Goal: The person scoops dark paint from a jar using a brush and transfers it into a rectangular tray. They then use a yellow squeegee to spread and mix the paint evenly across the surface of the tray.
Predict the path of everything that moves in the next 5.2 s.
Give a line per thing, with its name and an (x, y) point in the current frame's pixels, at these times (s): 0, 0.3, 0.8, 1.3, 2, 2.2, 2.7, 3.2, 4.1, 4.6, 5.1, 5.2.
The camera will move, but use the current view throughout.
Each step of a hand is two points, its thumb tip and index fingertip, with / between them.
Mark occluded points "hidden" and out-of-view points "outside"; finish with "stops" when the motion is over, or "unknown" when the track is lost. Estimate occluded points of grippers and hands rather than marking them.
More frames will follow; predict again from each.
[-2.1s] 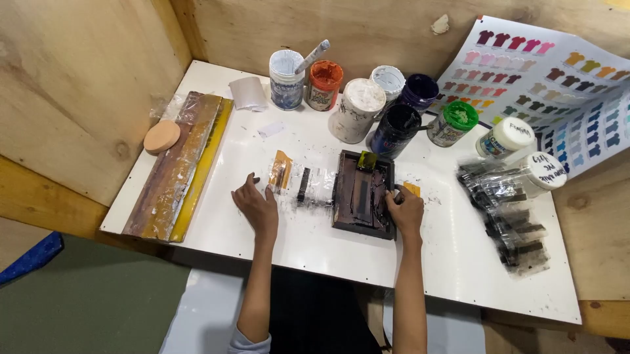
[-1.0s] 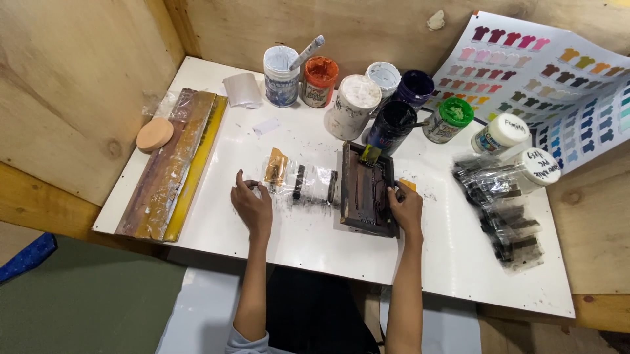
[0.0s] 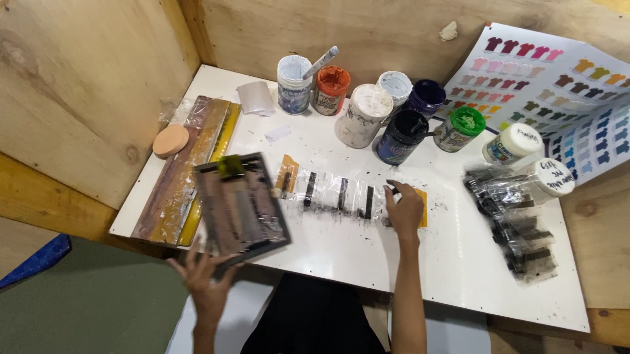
dark rectangular screen tray with yellow squeegee: (241, 209) (193, 207) (187, 211) stops
clear plastic sheet with black stripes: (335, 194) (339, 194) (343, 194) (390, 199) (540, 174) (559, 155) (581, 132) (523, 203) (521, 226) stops
left hand: (243, 267)/(233, 257) (208, 258)/(198, 255) (205, 256)/(193, 251) (214, 253)/(184, 243) (313, 241)/(307, 229) (318, 240)/(310, 223) (320, 238)/(312, 221) (319, 239)/(311, 220) (318, 240)/(309, 222) (317, 241)/(309, 222) (317, 242)/(312, 227) (315, 241)/(315, 232)
right hand: (387, 187)/(391, 181) (386, 193)/(390, 186) (392, 193)/(390, 192) (441, 195)/(443, 188) (600, 149)/(606, 139) (616, 131)/(619, 124) outside (567, 228)/(571, 226) (563, 265)/(569, 267) (577, 265)/(591, 261) (476, 205)/(486, 204) (460, 205)/(466, 201)

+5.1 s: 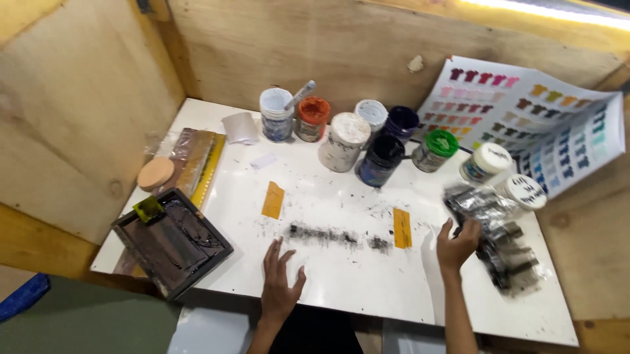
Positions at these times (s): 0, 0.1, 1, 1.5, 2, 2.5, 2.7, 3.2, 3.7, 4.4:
blank clear plastic sheet: hidden hidden hidden hidden hidden (236, 125) (242, 128) (236, 122) (214, 113) (190, 86)
left hand: (301, 267)/(295, 253) (298, 267)/(298, 257) (244, 138)/(228, 117) (242, 140)/(230, 109) (246, 144)/(233, 113) (231, 148)/(245, 113) (224, 145)/(230, 106) (214, 112)/(180, 99) (202, 94)/(183, 93) (183, 85)/(185, 83)
right hand: (453, 220)/(462, 218) (438, 221)/(444, 216) (432, 225)/(440, 219) (430, 225)/(437, 217) stops

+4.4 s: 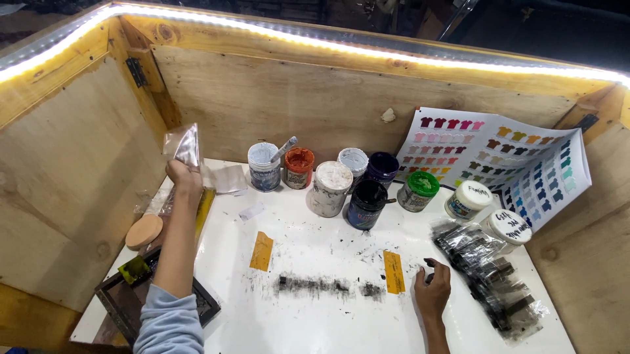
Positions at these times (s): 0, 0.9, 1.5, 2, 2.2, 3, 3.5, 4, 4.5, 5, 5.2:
blank clear plastic sheet: (184, 147) (319, 266) (307, 286) (321, 295) (326, 293) (313, 277) (319, 271) stops
crinkled clear plastic sheet: hidden hidden hidden (277, 280) (248, 272) (186, 222) (171, 210) (183, 209) stops
left hand: (177, 146)/(180, 144) (291, 257)/(311, 251) (291, 270)/(297, 263) (278, 270)/(256, 252) (263, 265)/(240, 253) (181, 213)/(174, 208) (172, 202)/(154, 215) (273, 265)/(280, 239) (273, 263)/(284, 241) (274, 265)/(288, 242) (277, 265)/(281, 239)
right hand: (422, 269)/(426, 260) (352, 260)/(341, 249) (369, 260)/(357, 249) (373, 252)/(378, 246) (385, 248)/(392, 244) (367, 234)/(377, 230) (368, 238)/(377, 233) (371, 238)/(378, 235) (370, 242)/(380, 234) (373, 243)/(383, 232) (370, 238)/(388, 224)

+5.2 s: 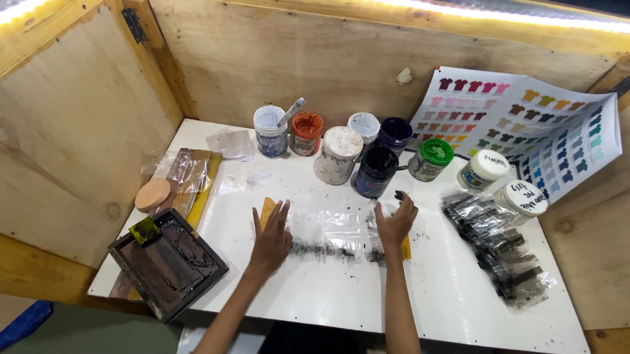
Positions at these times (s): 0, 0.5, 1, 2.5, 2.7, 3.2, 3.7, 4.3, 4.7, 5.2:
blank clear plastic sheet: (333, 233) (358, 232) stops
black paint jar: (375, 172) (377, 173) (352, 188) (347, 201) (349, 203) (349, 203) (346, 202) (345, 214) (323, 226) (323, 230)
ink-covered black brush stick: (403, 168) (402, 171) (378, 196) (361, 233) (377, 220) (377, 230) (364, 234) (386, 233) (357, 241) (347, 258)
left hand: (286, 230)/(290, 204) (322, 211)/(314, 188) (357, 213)/(323, 177) (354, 213)/(323, 186) (355, 213)/(326, 186) (354, 212)/(326, 186) (353, 215)/(323, 187) (347, 230)/(319, 200) (327, 240)/(296, 214) (331, 250)/(298, 218)
right hand: (380, 206)/(399, 193) (362, 185)/(405, 169) (357, 212)/(373, 184) (362, 234)/(361, 230) (379, 219)/(377, 217) (380, 231)/(378, 230) (367, 236)/(365, 233) (392, 235)/(391, 235) (362, 243)/(361, 238) (349, 257)/(345, 255)

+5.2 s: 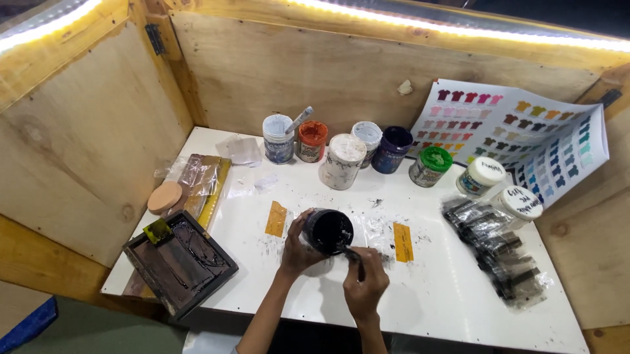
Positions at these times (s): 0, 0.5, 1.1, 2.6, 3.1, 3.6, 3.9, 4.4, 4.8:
ink-covered black brush stick: (351, 255) (348, 260) (354, 247) (348, 247) (351, 254) (357, 251) (360, 255) (360, 245) (355, 224)
left hand: (335, 250)/(304, 218) (338, 257)/(309, 221) (334, 250)/(309, 222) (330, 240)/(301, 218) (331, 240)/(293, 217) (318, 234)/(288, 219) (321, 234)/(294, 220) (326, 240)/(296, 218) (334, 248)/(296, 212)
right hand: (353, 254)/(350, 252) (348, 257)/(344, 254) (358, 246)/(354, 243) (351, 247)/(350, 245) (360, 255)/(354, 256) (370, 254)/(366, 251) (361, 253)/(359, 255) (366, 243)/(362, 243) (353, 219)/(349, 223)

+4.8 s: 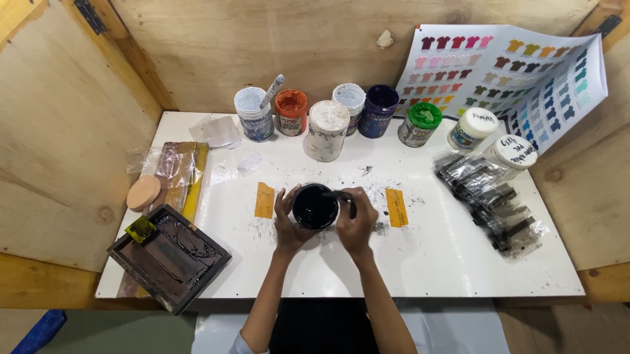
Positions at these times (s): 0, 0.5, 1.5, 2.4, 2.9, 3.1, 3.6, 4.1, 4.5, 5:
black paint jar: (314, 207) (316, 204) (317, 207) (318, 205) (317, 205) (320, 204) (349, 182) (370, 131) (367, 136) (368, 139)
ink-covered black brush stick: (345, 198) (333, 205) (338, 210) (354, 217) (355, 215) (350, 224) (379, 195) (395, 130) stops
left hand: (328, 222)/(283, 191) (323, 220)/(286, 194) (325, 218)/(290, 195) (325, 221)/(289, 196) (323, 217)/(290, 198) (324, 218)/(293, 196) (361, 203)/(322, 170) (384, 149)/(347, 127) (383, 151)/(347, 134) (369, 193)/(345, 169)
right hand: (342, 193)/(338, 197) (335, 202)/(332, 198) (341, 205)/(335, 207) (362, 219)/(361, 219) (355, 214)/(355, 212) (352, 223)/(350, 220) (426, 187)/(430, 166) (405, 183)/(401, 179) (414, 185)/(415, 175) (389, 186)/(393, 171)

